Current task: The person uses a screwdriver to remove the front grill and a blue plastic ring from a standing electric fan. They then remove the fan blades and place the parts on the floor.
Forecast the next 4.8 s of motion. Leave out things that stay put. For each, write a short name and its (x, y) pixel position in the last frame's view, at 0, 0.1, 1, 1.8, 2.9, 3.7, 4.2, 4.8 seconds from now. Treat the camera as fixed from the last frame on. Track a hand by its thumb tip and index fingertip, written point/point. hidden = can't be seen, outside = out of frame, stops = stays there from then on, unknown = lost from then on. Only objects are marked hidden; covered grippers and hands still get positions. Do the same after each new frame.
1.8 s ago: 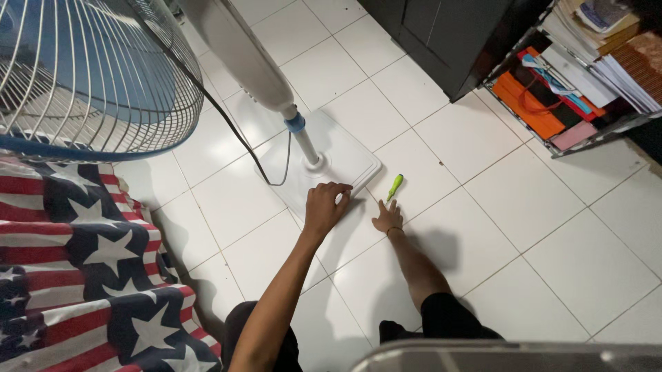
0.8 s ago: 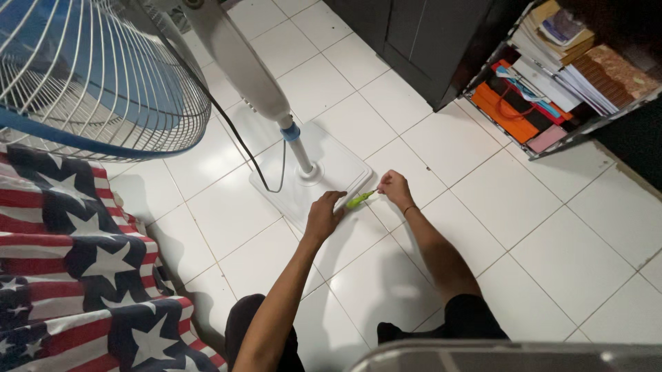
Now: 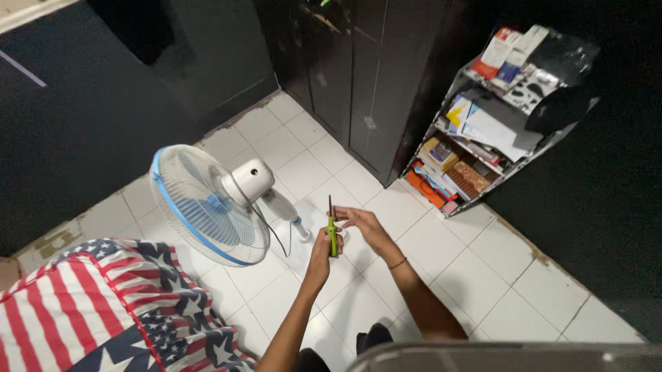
green-handled screwdriver: (332, 229) (315, 230) outside (37, 124) (90, 133) (13, 136) outside (13, 107)
left hand: (325, 234)/(340, 232) (317, 237)/(327, 232) (219, 288)/(220, 282) (70, 144)/(69, 139) (143, 110)/(131, 76) (156, 115)/(139, 79) (140, 109)/(141, 79) (137, 107)/(138, 79)
right hand: (348, 211)/(334, 207) (329, 228)/(314, 219) (222, 245)/(211, 237) (152, 179)/(188, 170) (179, 176)/(192, 176) (129, 162)/(151, 147) (114, 130)/(134, 115) (121, 131)/(138, 117)

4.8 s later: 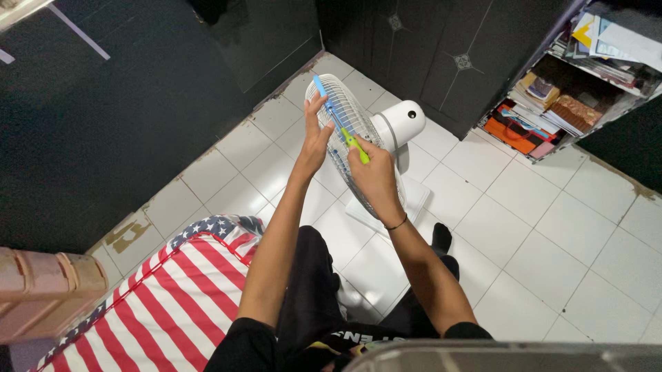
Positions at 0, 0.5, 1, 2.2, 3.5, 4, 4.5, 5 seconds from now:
right hand: (353, 150)/(354, 134) (350, 146)/(359, 136) (352, 143)/(361, 145) (349, 152)/(359, 146) (347, 154)/(356, 144) (349, 141)/(359, 149) (350, 145)/(366, 140) (351, 146)/(365, 146)

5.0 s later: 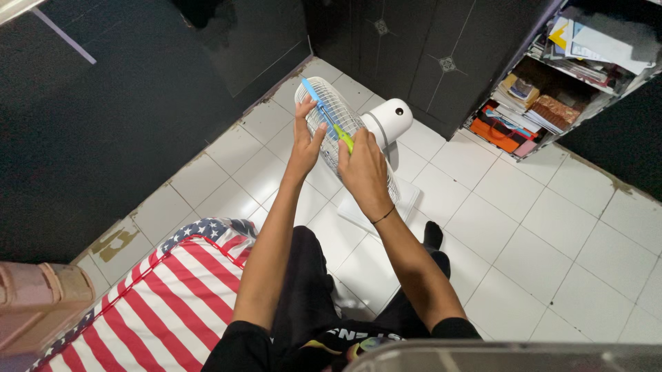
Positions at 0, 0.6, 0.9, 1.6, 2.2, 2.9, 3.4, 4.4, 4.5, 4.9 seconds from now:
left hand: (325, 125)/(315, 102) (326, 127)/(318, 104) (328, 125)/(319, 101) (321, 108)/(317, 103) stops

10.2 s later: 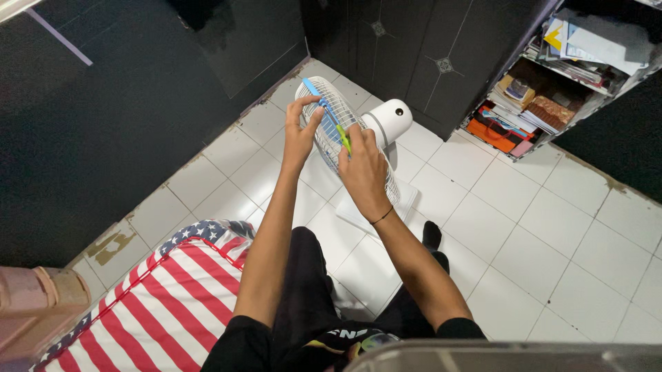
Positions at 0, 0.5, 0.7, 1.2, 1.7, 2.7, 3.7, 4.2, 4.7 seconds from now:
left hand: (321, 110)/(318, 99) (320, 109)/(317, 98) (321, 110)/(318, 98) (320, 110)/(318, 99) (321, 111)/(318, 100) (320, 110)/(319, 100) (319, 108)/(318, 100) (319, 112)/(325, 99) (297, 132)/(301, 130)

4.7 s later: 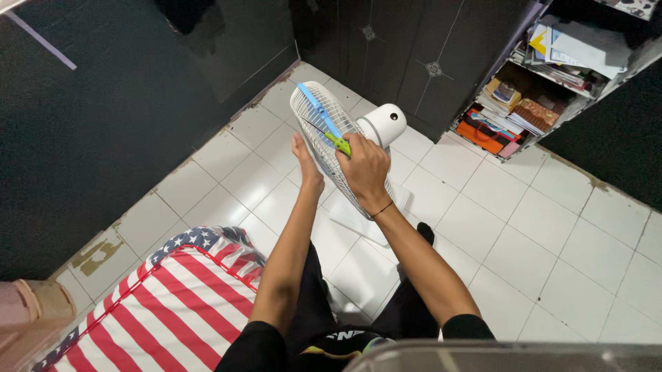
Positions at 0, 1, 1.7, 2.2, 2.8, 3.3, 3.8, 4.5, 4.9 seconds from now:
green-handled screwdriver: (334, 139) (384, 178) (381, 180) (390, 184) (397, 201) (407, 192) (400, 192) stops
blue plastic ring: (337, 138) (348, 143) (348, 142) (350, 144) (352, 144) (357, 136) (370, 134) (366, 135) (371, 135)
white wire front fan grill: (326, 150) (326, 150) (326, 150) (326, 150) (353, 154) stops
left hand: (293, 137)/(297, 134) (310, 158)/(335, 150) (310, 161)/(336, 156) (311, 159)/(331, 149) (329, 140)/(304, 130) (328, 139)/(307, 136) (334, 139)/(312, 137) stops
right hand: (338, 150)/(346, 140) (371, 192)/(385, 172) (377, 188)/(382, 178) (380, 193)/(392, 179) (390, 206)/(397, 198) (396, 192)/(399, 191) (391, 195)/(394, 191) (374, 203)/(398, 190) (378, 201)/(403, 188)

